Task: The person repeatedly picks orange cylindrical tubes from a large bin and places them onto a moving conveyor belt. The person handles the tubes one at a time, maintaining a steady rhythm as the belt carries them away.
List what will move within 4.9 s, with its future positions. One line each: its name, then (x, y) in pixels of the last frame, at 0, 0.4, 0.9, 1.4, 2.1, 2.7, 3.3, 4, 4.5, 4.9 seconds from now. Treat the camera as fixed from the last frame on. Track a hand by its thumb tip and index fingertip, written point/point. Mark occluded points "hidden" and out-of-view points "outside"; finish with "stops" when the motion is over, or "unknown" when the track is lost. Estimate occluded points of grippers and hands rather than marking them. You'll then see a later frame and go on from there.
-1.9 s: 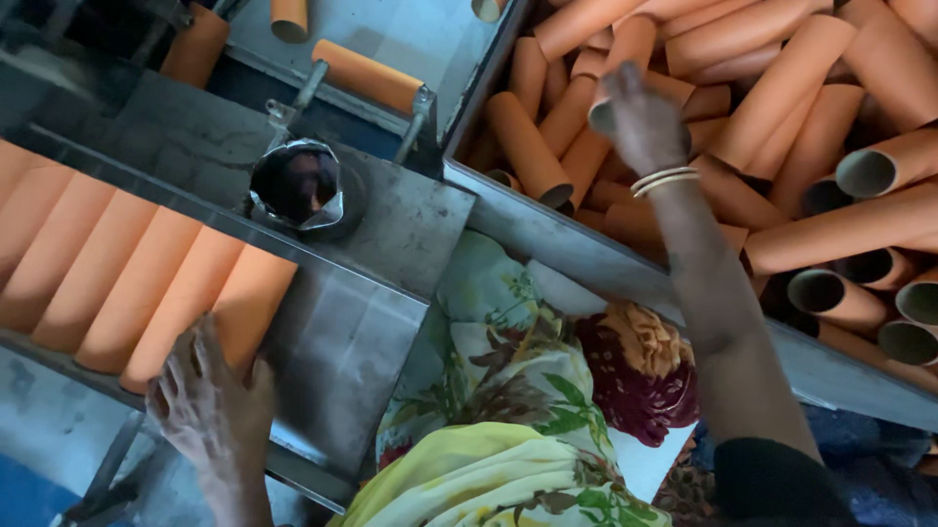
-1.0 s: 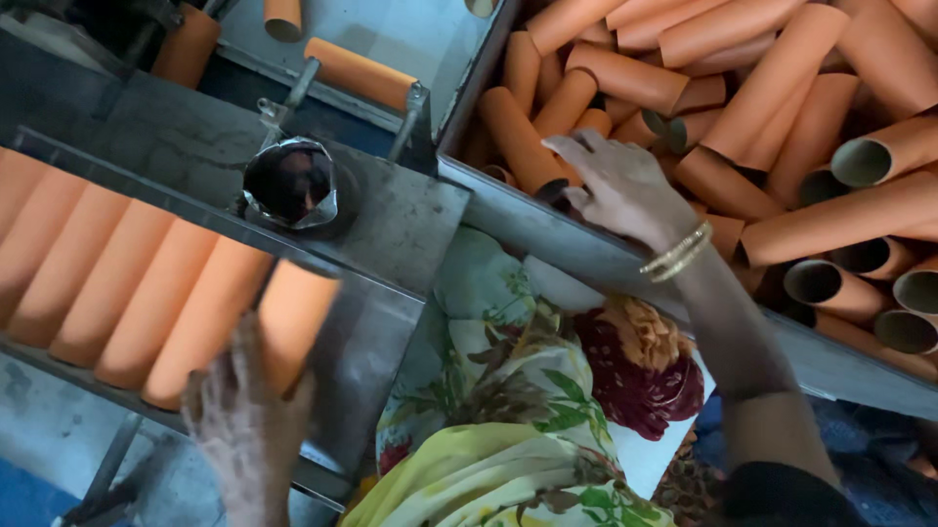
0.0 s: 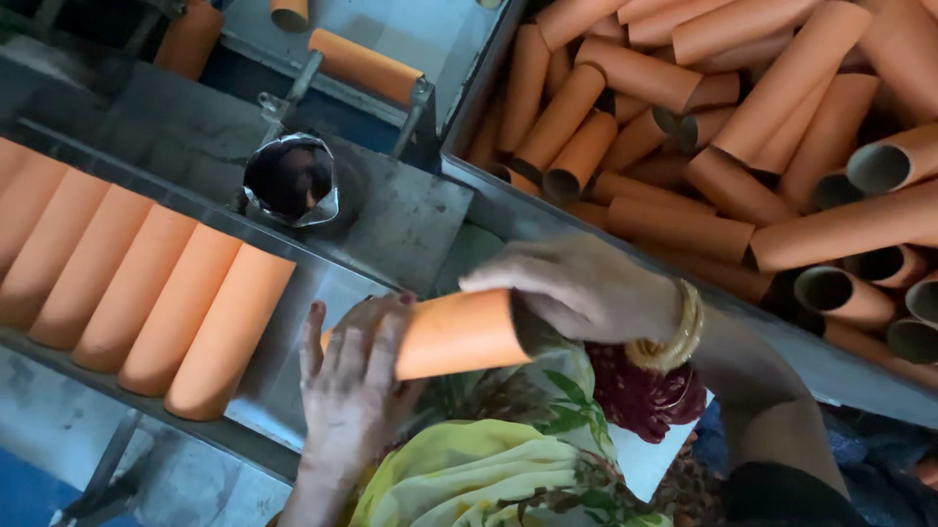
orange cardboard tube: (437, 335) (256, 322) (235, 321) (235, 322) (135, 324) stops
orange cardboard tube: (558, 120) (558, 120) (558, 120) (563, 128) hidden (211, 337) (180, 327) stops
orange cardboard tube: (580, 155) (580, 155) (580, 155) (583, 182) (459, 294) (348, 328) (274, 329) (223, 336) (227, 320) (168, 303)
orange cardboard tube: hidden hidden hidden hidden hidden (729, 38) (729, 38) (729, 38) outside (347, 343)
orange cardboard tube: (791, 81) (791, 81) (791, 81) (791, 81) (791, 81) (791, 81) (791, 81) (791, 81) (637, 144) (444, 433)
left hand: (415, 369)/(396, 299) (273, 366)/(204, 322) (267, 360)/(204, 324) (263, 360)/(203, 325) (352, 374)/(276, 334) (242, 367)/(174, 319) (289, 362)/(236, 309) (260, 372)/(198, 329) (280, 351)/(217, 313) (378, 365)/(300, 294)
right hand: (503, 302)/(471, 284) (587, 131)/(593, 99) (573, 117)/(584, 87) (592, 139)/(610, 92) (543, 251)/(547, 252) (403, 324)/(376, 327) (474, 180)/(457, 149) (722, 54)/outside (629, 100)/(657, 52) (415, 427)/(380, 398)

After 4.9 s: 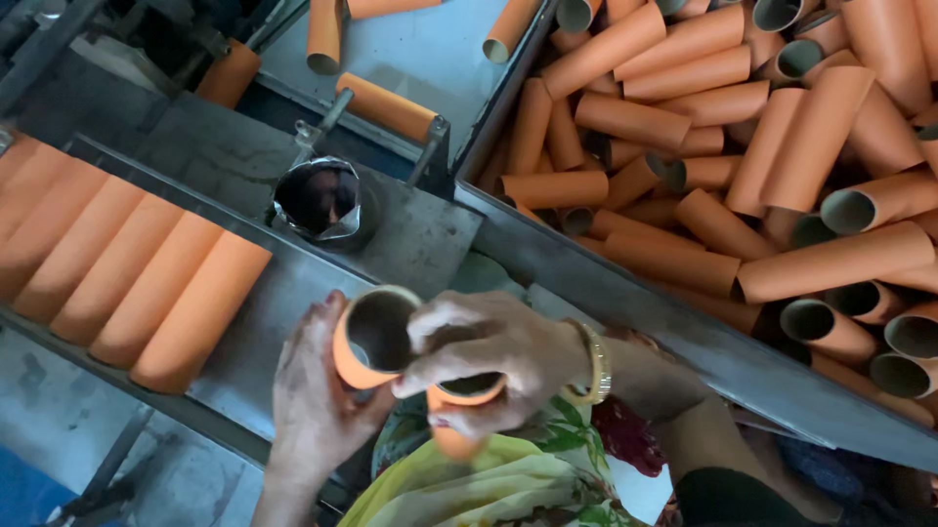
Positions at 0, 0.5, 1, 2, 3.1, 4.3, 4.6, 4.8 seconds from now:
orange cardboard tube: (374, 337) (257, 314) (95, 240) stops
orange cardboard tube: (466, 410) (335, 340) (324, 327) hidden hidden (148, 264) stops
left hand: (397, 366)/(333, 291) (269, 344)/(214, 304) (371, 315)/(350, 263) (817, 307)/(903, 243) (530, 248)/(531, 223) (451, 300)/(447, 245) (381, 302)/(361, 248) (319, 297)/(287, 249)
right hand: (433, 420)/(403, 387) (352, 303)/(344, 271) (547, 276)/(559, 213) outside (693, 218)/(714, 174) (787, 165)/(786, 135) (752, 119)/(754, 117) (710, 119)/(708, 113)

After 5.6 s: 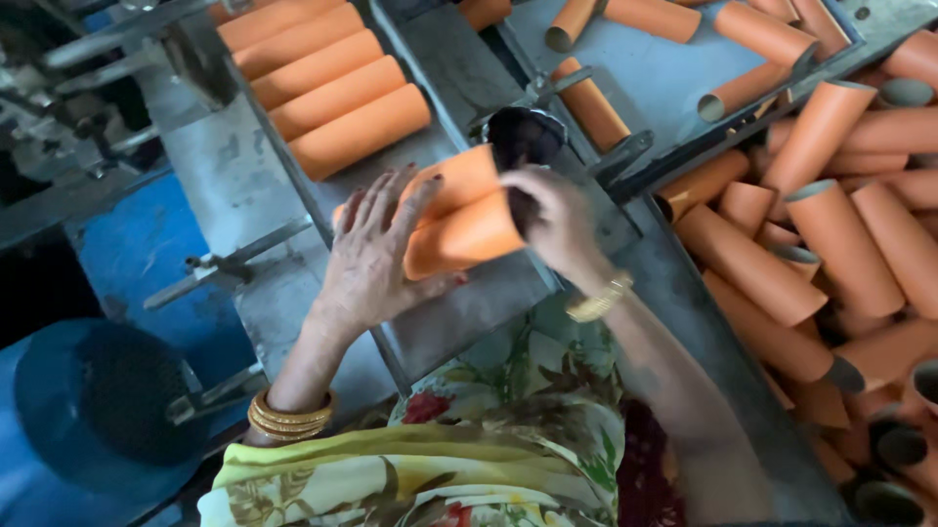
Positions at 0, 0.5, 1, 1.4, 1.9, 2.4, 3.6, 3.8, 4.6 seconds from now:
orange cardboard tube: (428, 187) (482, 119) (517, 93) (517, 93) (517, 93) (517, 93) (517, 93) (517, 93) hidden
orange cardboard tube: (466, 237) (440, 177) (437, 165) (538, 76) stops
orange cardboard tube: hidden hidden (901, 179) (764, 169) (408, 151) (435, 160) (353, 54) stops
orange cardboard tube: hidden hidden hidden (926, 245) (926, 245) (880, 205) (416, 164) (424, 158) (398, 85)
orange cardboard tube: hidden hidden hidden hidden hidden hidden (910, 217) outside (418, 156)
left hand: (459, 281)/(432, 178) (404, 219)/(385, 156) (404, 207)/(385, 155) (556, 266)/(560, 172) (379, 195)/(368, 135) (428, 202)/(407, 146) (383, 204)/(376, 156) (431, 198)/(418, 149) (387, 203)/(376, 146)
right hand: (519, 200)/(505, 176) (644, 180)/(651, 158) (845, 214)/(871, 202) (669, 236)/(686, 224) (752, 204)/(767, 175) (886, 226)/(919, 236) (894, 251)/(900, 244) (915, 247)/(935, 261) (795, 256)/(785, 236)

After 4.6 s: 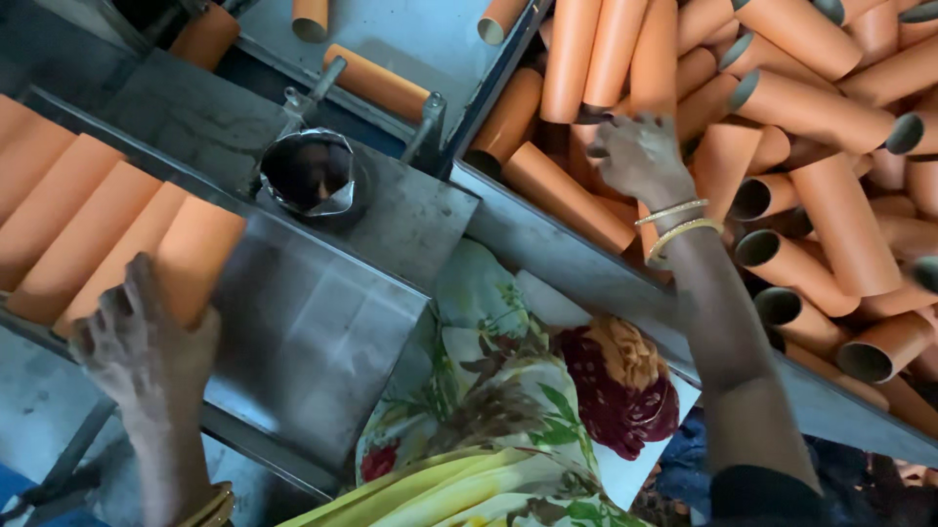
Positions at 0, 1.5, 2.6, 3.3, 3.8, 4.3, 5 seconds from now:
orange cardboard tube: (188, 266) (60, 274) stops
orange cardboard tube: hidden (192, 289) (23, 253) stops
orange cardboard tube: hidden hidden (602, 139) (202, 285) outside stops
orange cardboard tube: hidden hidden (546, 222) (377, 367) (380, 367) (204, 288) (174, 291)
orange cardboard tube: hidden hidden hidden (652, 236) (652, 236) (652, 236) (574, 214)
left hand: (204, 314)/(145, 270) (229, 301)/(158, 236) (327, 310)/(257, 242) (226, 326)/(160, 272) (425, 381)/(392, 287) (235, 325)/(167, 270) (237, 309)/(174, 268)
right hand: (609, 159)/(594, 144) (577, 25)/outside (670, 204)/(697, 217) (494, 305)/(486, 296) (471, 336)/(465, 322) (586, 222)/(572, 162) (600, 210)/(602, 145)

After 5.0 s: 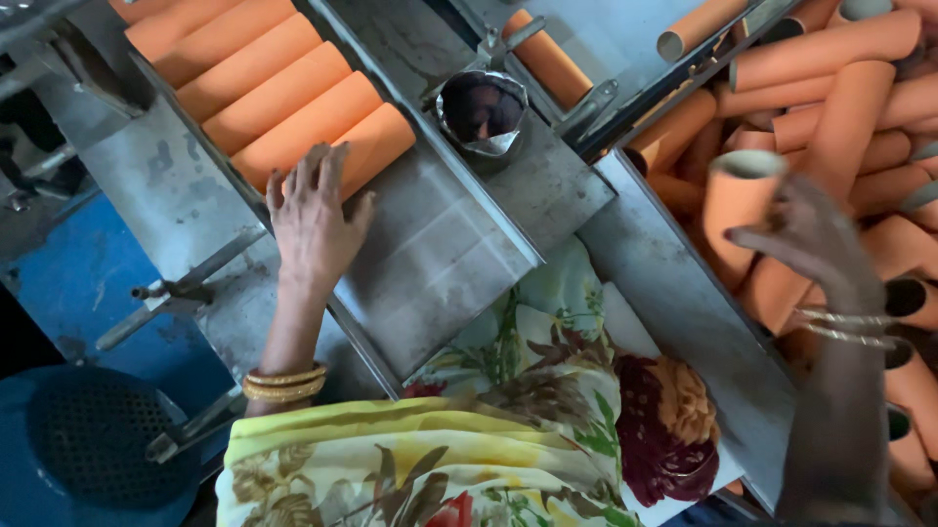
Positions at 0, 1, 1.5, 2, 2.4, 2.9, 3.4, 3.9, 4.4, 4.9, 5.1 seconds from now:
orange cardboard tube: (356, 155) (418, 67) stops
orange cardboard tube: (737, 212) (363, 144) (426, 73) stops
orange cardboard tube: hidden (736, 238) (656, 241) (391, 155) (369, 150) (408, 90) stops
orange cardboard tube: hidden (715, 112) (715, 112) (715, 112) (709, 122) (733, 203) (395, 159) (381, 150) (396, 126) stops
orange cardboard tube: hidden hidden hidden hidden hidden hidden hidden (777, 146) (922, 179) (527, 219) (402, 166)
orange cardboard tube: hidden hidden hidden hidden hidden hidden hidden (761, 181) (831, 245) (671, 275) (688, 263)
left hand: (372, 201)/(343, 144) (339, 201)/(313, 128) (534, 324)/(547, 219) (368, 210)/(342, 135) (350, 204)/(322, 137) (528, 295)/(550, 212) (364, 214)/(339, 138) (359, 192)/(334, 140) (431, 214)/(411, 158) (461, 273)/(472, 183) (380, 223)/(362, 140)
right hand: (725, 237)/(750, 178) (730, 296)/(766, 302) (639, 324)/(637, 327) (670, 170)/(681, 137) (704, 151)/(705, 124) (712, 274)/(706, 225) (750, 198)/(769, 164) (748, 194)/(780, 173) (920, 259)/(931, 260) (623, 293)/(617, 278) (669, 283)/(657, 268)

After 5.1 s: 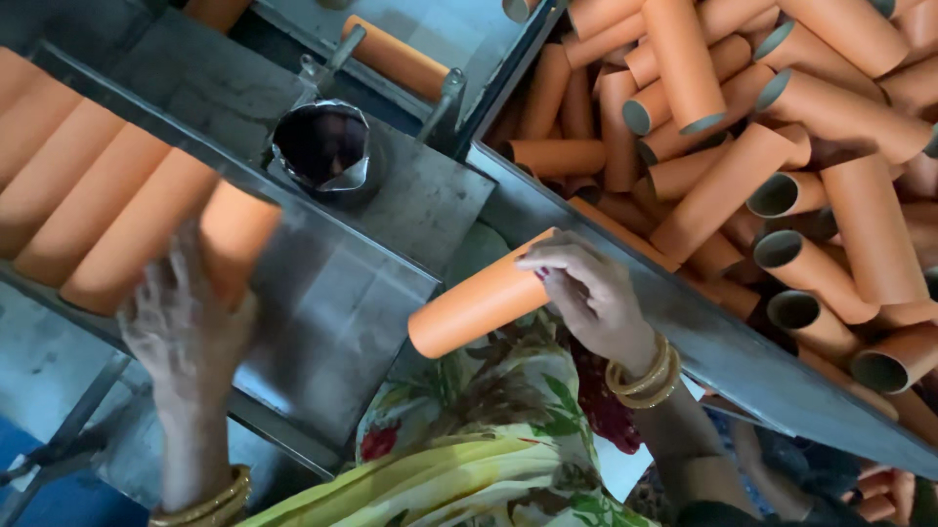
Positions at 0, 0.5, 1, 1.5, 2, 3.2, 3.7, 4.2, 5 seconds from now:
orange cardboard tube: (230, 246) (201, 247) (201, 247) (201, 247) (201, 247) (201, 247) (201, 247) hidden hidden
orange cardboard tube: (487, 297) (459, 301) (233, 255) hidden hidden (180, 219) (180, 219) (180, 219) hidden
orange cardboard tube: (683, 62) (683, 62) (673, 42) (593, 126) (286, 249) hidden (183, 253) (179, 255) (154, 235)
orange cardboard tube: hidden hidden hidden hidden hidden (248, 269) (252, 259) (246, 260) (202, 259)
orange cardboard tube: hidden hidden hidden hidden (690, 76) (690, 76) (670, 78) (617, 87) (617, 87)
orange cardboard tube: hidden hidden hidden hidden hidden hidden hidden (674, 77) (422, 275)
left hand: (253, 297)/(190, 224) (447, 358)/(435, 263) (247, 288)/(186, 230) (358, 290)/(312, 216) (308, 288)/(244, 212) (280, 297)/(218, 220) (258, 311)/(213, 241) (258, 296)/(211, 242) (422, 337)/(395, 246)
right hand: (543, 267)/(525, 260) (499, 309)/(478, 317) (659, 122)/(693, 58) (601, 155)/(662, 86) (660, 141)/(705, 88) (605, 153)/(598, 133) (616, 117)/(614, 108) (641, 101)/(642, 93) (576, 286)/(539, 274)

